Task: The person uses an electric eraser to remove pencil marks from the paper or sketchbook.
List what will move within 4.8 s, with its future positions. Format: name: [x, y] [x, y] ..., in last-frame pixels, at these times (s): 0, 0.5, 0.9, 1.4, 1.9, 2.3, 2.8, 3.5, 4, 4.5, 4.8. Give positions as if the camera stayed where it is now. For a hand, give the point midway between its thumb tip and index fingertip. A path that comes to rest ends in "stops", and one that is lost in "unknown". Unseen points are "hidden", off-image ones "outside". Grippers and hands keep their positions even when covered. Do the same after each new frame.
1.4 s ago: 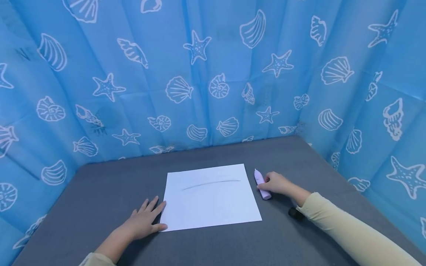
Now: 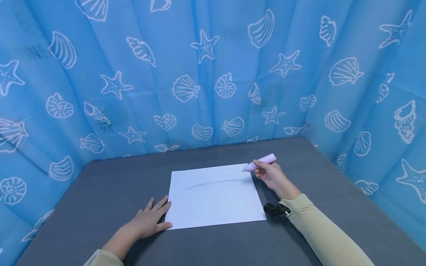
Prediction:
lilac electric eraser: [260, 163] [255, 164] [257, 165] [256, 166] [255, 165] [256, 165] [256, 165] [255, 166] stops
left hand: [177, 214] [176, 205] [179, 196] unknown
right hand: [260, 161] [253, 164] [251, 168] [251, 171] stops

